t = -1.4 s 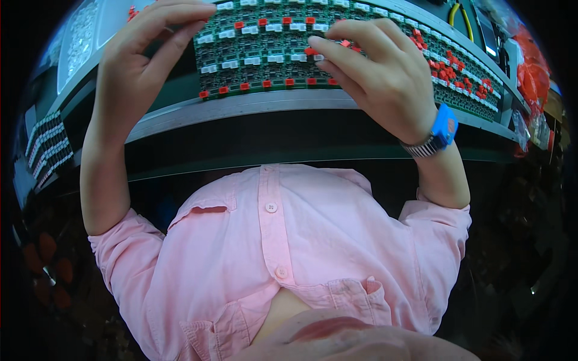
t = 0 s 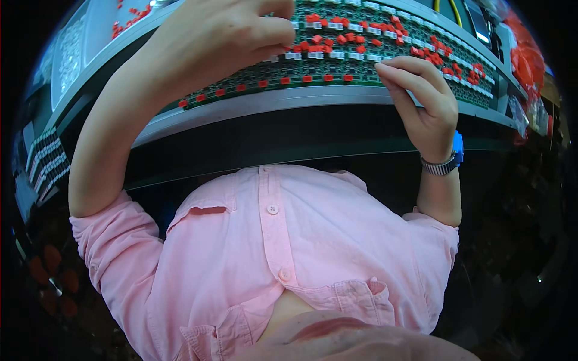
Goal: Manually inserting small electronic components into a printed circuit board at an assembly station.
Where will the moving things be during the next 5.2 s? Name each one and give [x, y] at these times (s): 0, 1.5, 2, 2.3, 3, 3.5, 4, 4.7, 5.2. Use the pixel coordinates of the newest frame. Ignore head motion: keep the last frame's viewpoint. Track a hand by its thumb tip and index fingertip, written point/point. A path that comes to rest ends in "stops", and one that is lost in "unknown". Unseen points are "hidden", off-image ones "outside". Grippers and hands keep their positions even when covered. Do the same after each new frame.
small red connector: [294, 25] [163, 50] hidden hidden hidden hidden hidden hidden hidden
small red connector: hidden hidden hidden [305, 20] [285, 31] hidden hidden [293, 3] [254, 32]
small red connector: hidden hidden hidden hidden [369, 40] [333, 20] [364, 24] [322, 1] [309, 9]
left hand: [268, 47]/[273, 42] [160, 53]/[161, 43] [233, 46]/[241, 38] [282, 50]/[291, 43] [264, 41]/[278, 32] [260, 50]/[276, 40] [271, 53]/[278, 45] [288, 27]/[299, 15] [233, 48]/[249, 29]
right hand: [383, 81]/[376, 64] [319, 48]/[312, 31] [364, 56]/[358, 37] [389, 85]/[385, 67] [369, 54]/[361, 35] [345, 32]/[343, 23] [371, 44]/[366, 25] [340, 19]/[334, 7] [294, 10]/[297, 7]

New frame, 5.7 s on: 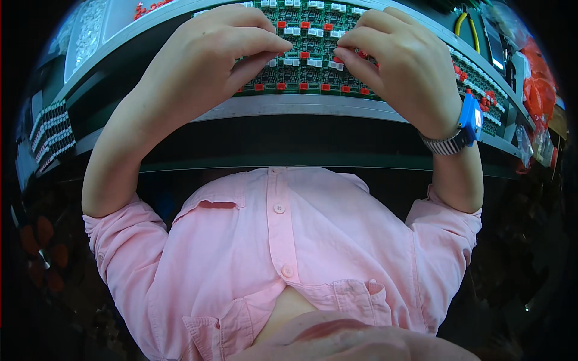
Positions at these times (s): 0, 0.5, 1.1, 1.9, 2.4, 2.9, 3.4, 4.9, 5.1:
small red connector: hidden [357, 33] [377, 36] [354, 49] [341, 52] [329, 56] [329, 56] hidden hidden
small red connector: hidden hidden hidden [325, 35] [303, 44] [275, 50] [259, 54] hidden hidden
small red connector: hidden hidden hidden hidden hidden hidden [363, 52] hidden [411, 101]
left hand: [264, 52]/[277, 41] [275, 58]/[279, 51] [292, 71]/[295, 66] [311, 46]/[325, 40] [282, 59]/[305, 42] [257, 51]/[272, 42] [238, 54]/[251, 46] [328, 68]/[333, 63] [329, 59]/[335, 54]
right hand: [348, 51]/[353, 51] [364, 46]/[358, 26] [384, 44]/[385, 30] [371, 56]/[367, 42] [357, 64]/[350, 55] [372, 61]/[369, 58] [375, 61]/[362, 47] [417, 105]/[420, 95] [415, 106]/[414, 98]

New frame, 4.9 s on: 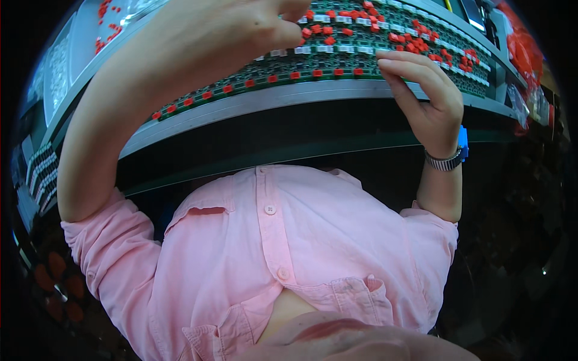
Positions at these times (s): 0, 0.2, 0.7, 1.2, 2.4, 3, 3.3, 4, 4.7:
small red connector: hidden [376, 72] [363, 71] hidden hidden hidden hidden hidden hidden
small red connector: hidden hidden hidden hidden [303, 15] [294, 15] [280, 6] [206, 47] hidden
small red connector: hidden hidden hidden hidden hidden [349, 18] [386, 57] [382, 70] hidden
left hand: [268, 58]/[272, 51] [272, 48]/[276, 41] [241, 30]/[255, 16] [217, 22]/[234, 6] [288, 19]/[290, 17] [281, 20]/[286, 14] [269, 18]/[278, 10] [200, 58]/[216, 40] [161, 74]/[172, 52]
right hand: [382, 75]/[380, 63] [382, 78]/[378, 68] [381, 76]/[369, 65] [282, 36]/[282, 33] [340, 9]/outside [359, 32]/[348, 10] [390, 65]/[387, 43] [392, 76]/[383, 58] [303, 37]/[288, 31]

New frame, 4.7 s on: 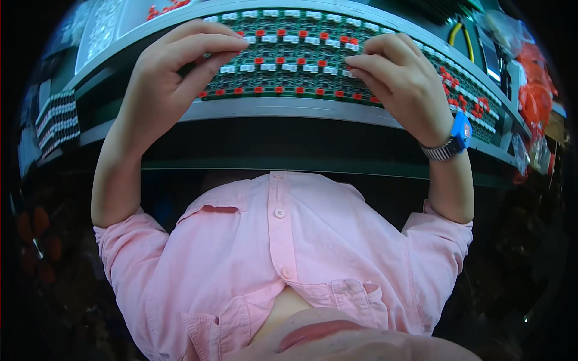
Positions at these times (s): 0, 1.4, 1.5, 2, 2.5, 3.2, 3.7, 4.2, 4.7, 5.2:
small red connector: hidden [377, 38] [371, 41] [364, 42] hidden hidden hidden hidden hidden hidden
small red connector: hidden hidden hidden hidden hidden hidden [402, 49] [398, 54] [432, 111] [422, 115]
left hand: [227, 60]/[245, 44] [342, 52]/[356, 51] [324, 55]/[343, 53] [275, 60]/[299, 50] [203, 65]/[215, 50] [212, 68]/[219, 62] [205, 70]/[211, 64] [241, 62]/[248, 59] [364, 61]/[370, 56] [323, 50]/[347, 50]
right hand: [356, 67]/[347, 60] [380, 56]/[374, 37] [381, 55]/[375, 37] [366, 44]/[358, 30] [363, 46]/[357, 36] [398, 55]/[392, 35] [406, 60]/[399, 40] [400, 66]/[396, 44] [429, 115]/[433, 99] [423, 119]/[424, 106]

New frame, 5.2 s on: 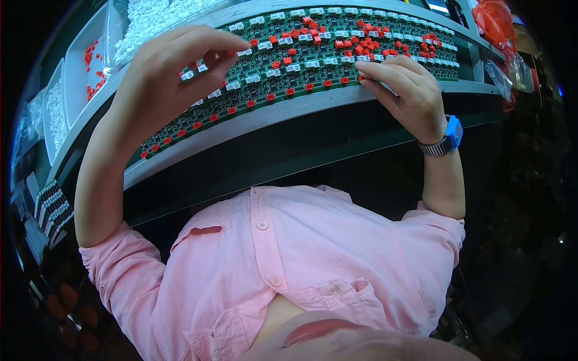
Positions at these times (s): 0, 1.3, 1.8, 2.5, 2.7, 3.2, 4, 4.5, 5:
green circuit board panel: [230, 79] [230, 79] [230, 79] [230, 79] [230, 79] [230, 79] [230, 79] [211, 80] [195, 84]
green circuit board panel: [384, 43] [384, 43] [384, 43] [384, 43] [384, 43] [384, 43] [384, 43] [376, 48] [365, 46]
small red connector: hidden [332, 42] [331, 37] [278, 62] [281, 63] [265, 64] [265, 64] hidden hidden
small red connector: hidden hidden hidden [227, 60] [196, 72] [132, 108] [142, 124] [138, 131] hidden
left hand: [219, 66]/[237, 55] [250, 71]/[258, 61] [283, 58]/[287, 52] [222, 79]/[224, 67] [207, 83]/[209, 72] [125, 120]/[131, 103] [135, 131]/[135, 124] [128, 138]/[131, 127] [137, 145]/[138, 136]
right hand: [364, 82]/[357, 69] [339, 50]/[335, 34] [336, 45]/[329, 25] [276, 60]/[259, 53] [277, 64]/[264, 61] [308, 55]/[301, 48] [352, 52]/[354, 36] [462, 76]/[463, 78] [452, 73]/[455, 76]

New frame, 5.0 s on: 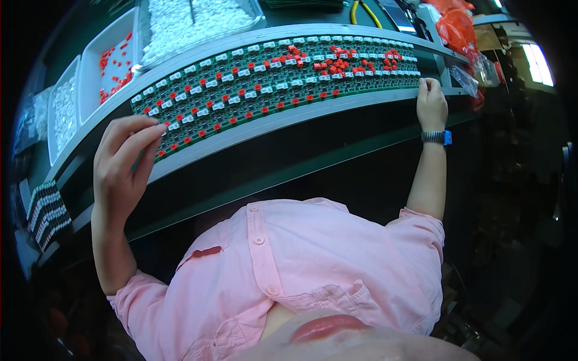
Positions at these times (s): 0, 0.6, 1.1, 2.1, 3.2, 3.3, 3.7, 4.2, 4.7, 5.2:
green circuit board panel: [206, 99] [141, 153] stops
green circuit board panel: [348, 67] [256, 75] stops
small metal bar: [424, 79] [391, 71] [367, 68] stops
small red connector: hidden hidden [267, 90] [261, 95] [266, 111] hidden hidden hidden hidden hidden
small red connector: hidden hidden hidden hidden hidden hidden hidden [202, 65] [217, 52] [222, 55]
left hand: [157, 140]/[162, 129] [164, 96]/[171, 89] [164, 98]/[170, 94] [163, 98]/[167, 94] [151, 111]/[163, 99] [147, 115]/[157, 101] [157, 105]/[162, 93] [168, 99]/[171, 87] [164, 100]/[165, 95] [188, 86]/[191, 81]
right hand: [421, 81]/[423, 84] [382, 83]/[385, 79] [274, 102]/[260, 90] [274, 107]/[262, 94] [275, 110]/[265, 104] [273, 114]/[264, 108] [198, 83]/[193, 78] [205, 76]/[204, 63] [226, 59]/[215, 47] [227, 62]/[216, 44]

